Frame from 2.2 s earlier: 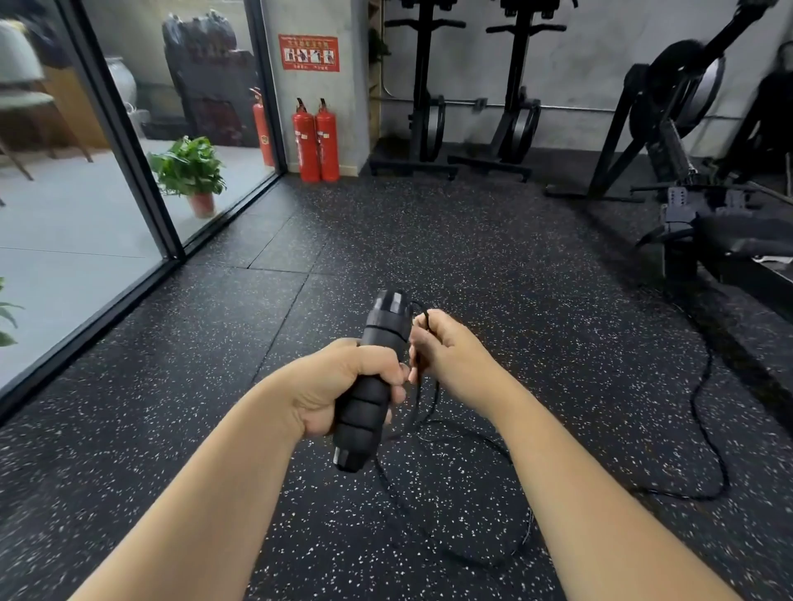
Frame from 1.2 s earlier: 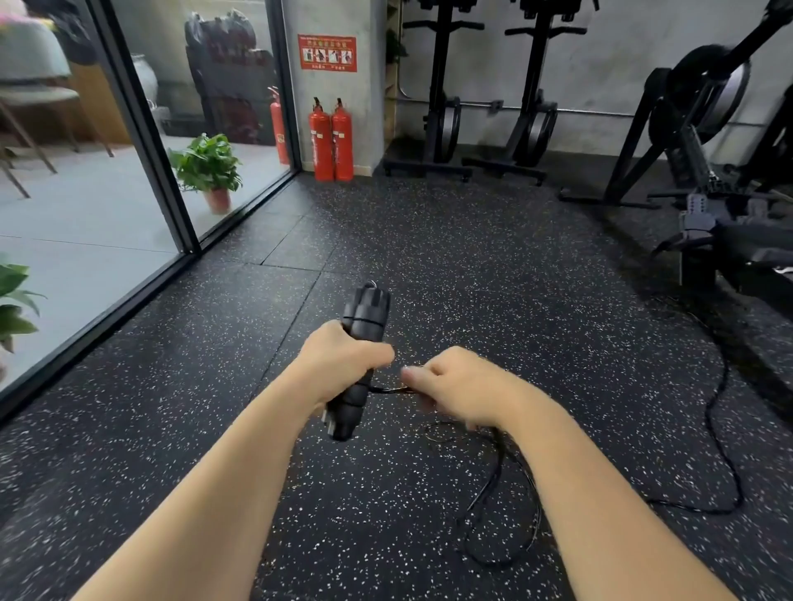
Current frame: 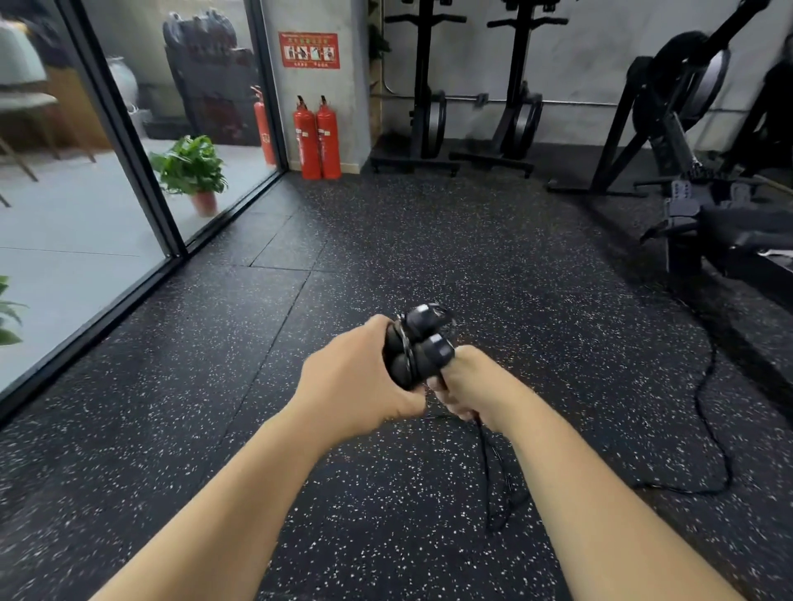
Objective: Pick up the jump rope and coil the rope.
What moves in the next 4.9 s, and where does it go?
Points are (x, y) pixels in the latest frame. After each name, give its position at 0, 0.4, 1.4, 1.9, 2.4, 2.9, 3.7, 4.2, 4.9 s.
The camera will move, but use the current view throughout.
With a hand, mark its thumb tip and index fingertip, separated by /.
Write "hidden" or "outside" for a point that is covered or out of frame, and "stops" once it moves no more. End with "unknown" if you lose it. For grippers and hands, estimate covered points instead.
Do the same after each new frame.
black jump rope with foam handles: (413, 349) (336, 334) (431, 366) (357, 327) (306, 321) (369, 380) (426, 350) (329, 323) (354, 346)
left hand: (420, 391)/(398, 354) (342, 370)/(311, 344) (428, 408)/(425, 359) (387, 364)/(354, 334) (324, 352)/(287, 332) (371, 377)/(361, 348) (430, 393)/(435, 333) (356, 343)/(335, 343) (358, 376)/(333, 352)
right hand: (429, 366)/(420, 386) (396, 350)/(410, 395) (424, 348)/(438, 384) (378, 355)/(378, 411) (369, 362)/(386, 395) (348, 338)/(392, 356) (448, 348)/(465, 380) (401, 338)/(408, 362) (353, 364)/(385, 378)

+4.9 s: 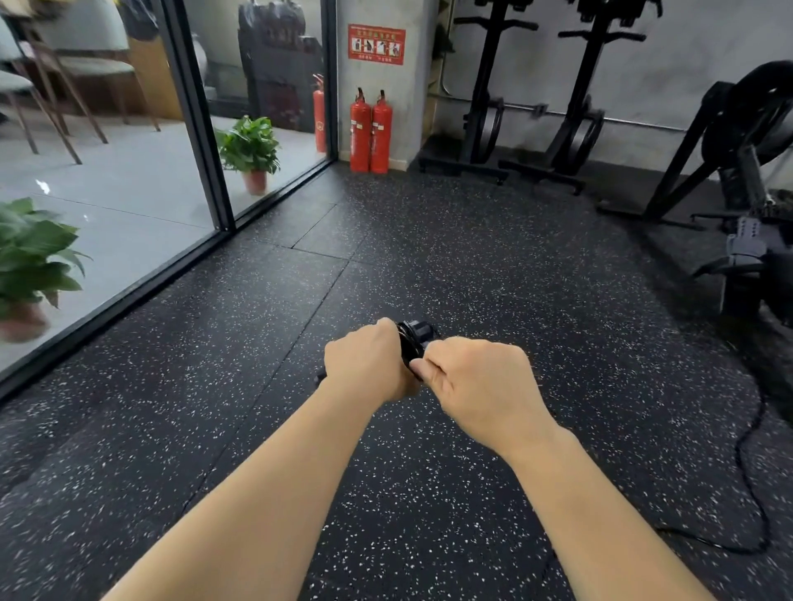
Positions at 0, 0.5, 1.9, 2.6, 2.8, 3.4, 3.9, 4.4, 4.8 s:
black jump rope with foam handles: (411, 340) (486, 428) (444, 333) (463, 350) (453, 348) (415, 322) (412, 322) (429, 345) (479, 416)
left hand: (407, 369)/(386, 342) (480, 432)/(472, 397) (452, 393)/(449, 325) (447, 417)/(450, 396) (440, 408)/(435, 389) (421, 363)/(412, 303) (403, 360)/(385, 338) (418, 356)/(400, 341) (453, 400)/(463, 384)
right hand: (415, 357)/(446, 376) (440, 327)/(491, 362) (486, 300)/(439, 339) (434, 367)/(459, 369) (451, 371)/(451, 398) (437, 374)/(428, 390) (464, 349)/(474, 381) (435, 355)/(465, 374) (442, 334)/(513, 362)

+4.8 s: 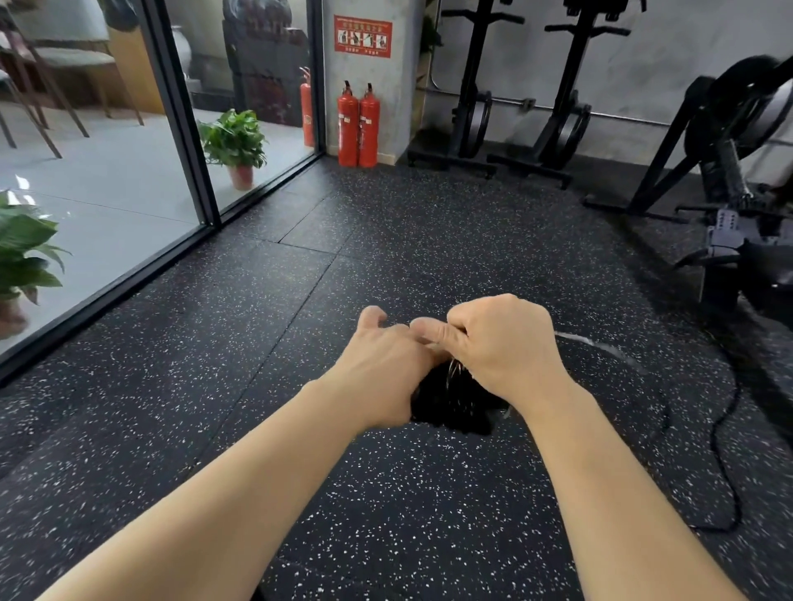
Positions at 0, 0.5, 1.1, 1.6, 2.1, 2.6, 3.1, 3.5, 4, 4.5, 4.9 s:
black jump rope with foam handles: (449, 399) (473, 390) (421, 303) (395, 304) (382, 299) (436, 346) (466, 417) (470, 416) (457, 329) (416, 292) (405, 289)
left hand: (425, 385)/(435, 370) (447, 401)/(472, 364) (424, 352)/(419, 311) (407, 354)/(401, 339) (374, 334)/(356, 310) (422, 357)/(436, 311) (430, 402)/(445, 385) (446, 437)/(465, 376) (433, 382)/(481, 336) (402, 311)/(450, 312) (389, 304)/(444, 303)
right hand: (409, 318)/(479, 345) (453, 312)/(486, 350) (433, 326)/(448, 366) (436, 319)/(459, 362) (436, 345)/(460, 367) (436, 347)/(474, 366) (435, 376)/(467, 376) (449, 365)/(479, 368) (472, 327)/(486, 351) (486, 318)/(453, 308) (449, 297)/(436, 291)

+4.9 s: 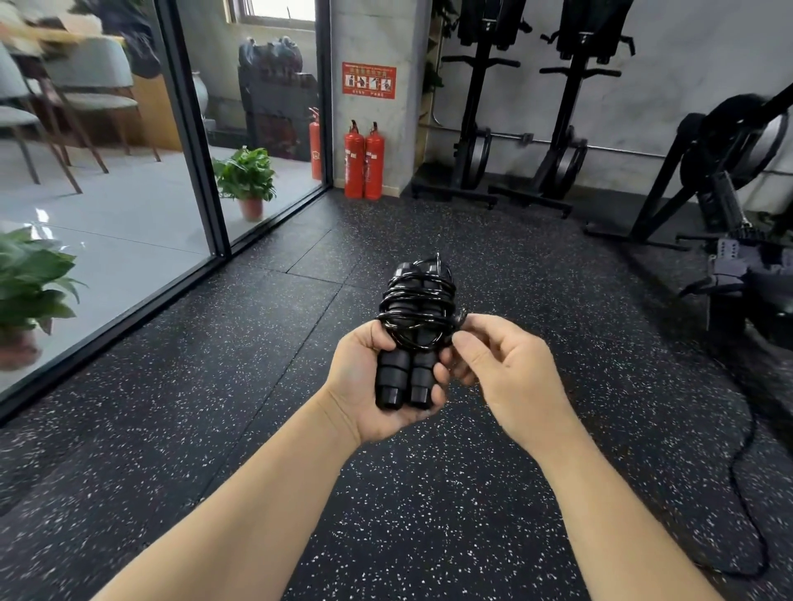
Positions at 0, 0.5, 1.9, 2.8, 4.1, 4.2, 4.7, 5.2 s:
black jump rope with foam handles: (415, 328) (411, 327) (429, 320) (450, 325) (454, 343) (448, 342) (449, 343) (450, 364)
left hand: (401, 344)/(453, 342) (406, 344)/(440, 336) (435, 339)/(448, 340) (456, 340)/(467, 354) (467, 367)/(454, 379) (460, 365)/(449, 378) (457, 365)/(448, 360) (467, 389)/(457, 392)
right hand: (458, 336)/(446, 330) (446, 338)/(450, 341) (459, 338)/(450, 327) (470, 341)/(478, 315) (479, 346)/(492, 356) (473, 352)/(484, 357) (476, 351)/(471, 360) (476, 359)/(473, 362)

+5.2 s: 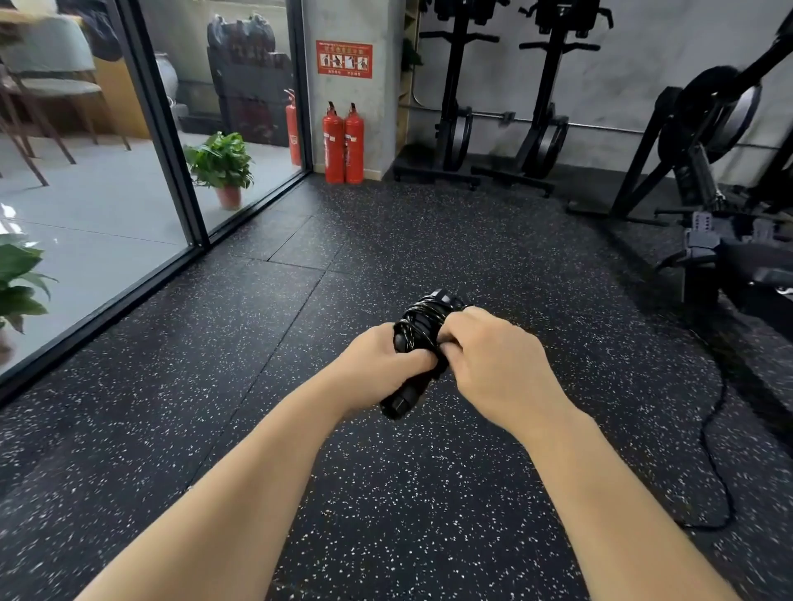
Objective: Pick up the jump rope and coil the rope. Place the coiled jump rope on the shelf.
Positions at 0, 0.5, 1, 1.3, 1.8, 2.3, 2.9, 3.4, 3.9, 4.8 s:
black jump rope with foam handles: (419, 337) (429, 324) (437, 324) (444, 331) (484, 352) (610, 460) outside outside outside outside
left hand: (436, 361)/(427, 364) (443, 344)/(439, 349) (444, 332)/(458, 337) (438, 301)/(471, 327) (482, 326)/(494, 355) (586, 445)/(589, 433) outside outside outside outside
right hand: (443, 331)/(441, 335) (469, 312)/(464, 321) (480, 294)/(474, 302) (474, 291)/(477, 314) (499, 327)/(496, 342) (627, 432)/(625, 455) outside outside outside outside

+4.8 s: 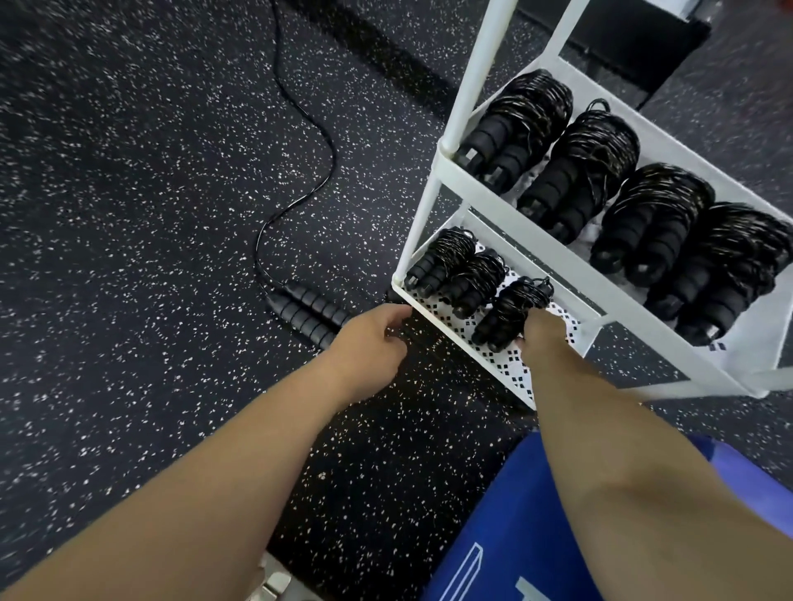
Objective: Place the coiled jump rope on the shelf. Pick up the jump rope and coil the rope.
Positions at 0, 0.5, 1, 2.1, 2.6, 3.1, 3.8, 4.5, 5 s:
black jump rope with foam handles: (307, 315) (307, 315) (307, 315) (279, 302) (141, 385) outside hidden hidden hidden
left hand: (396, 336)/(407, 300) (294, 332)/(320, 272) (21, 363)/(57, 281) (149, 361)/(163, 330) (27, 396)/(50, 361) unknown
right hand: (519, 313)/(518, 315) (470, 314)/(462, 305) (318, 323)/(312, 327) (269, 329)/(315, 282) (78, 365)/(127, 355) unknown

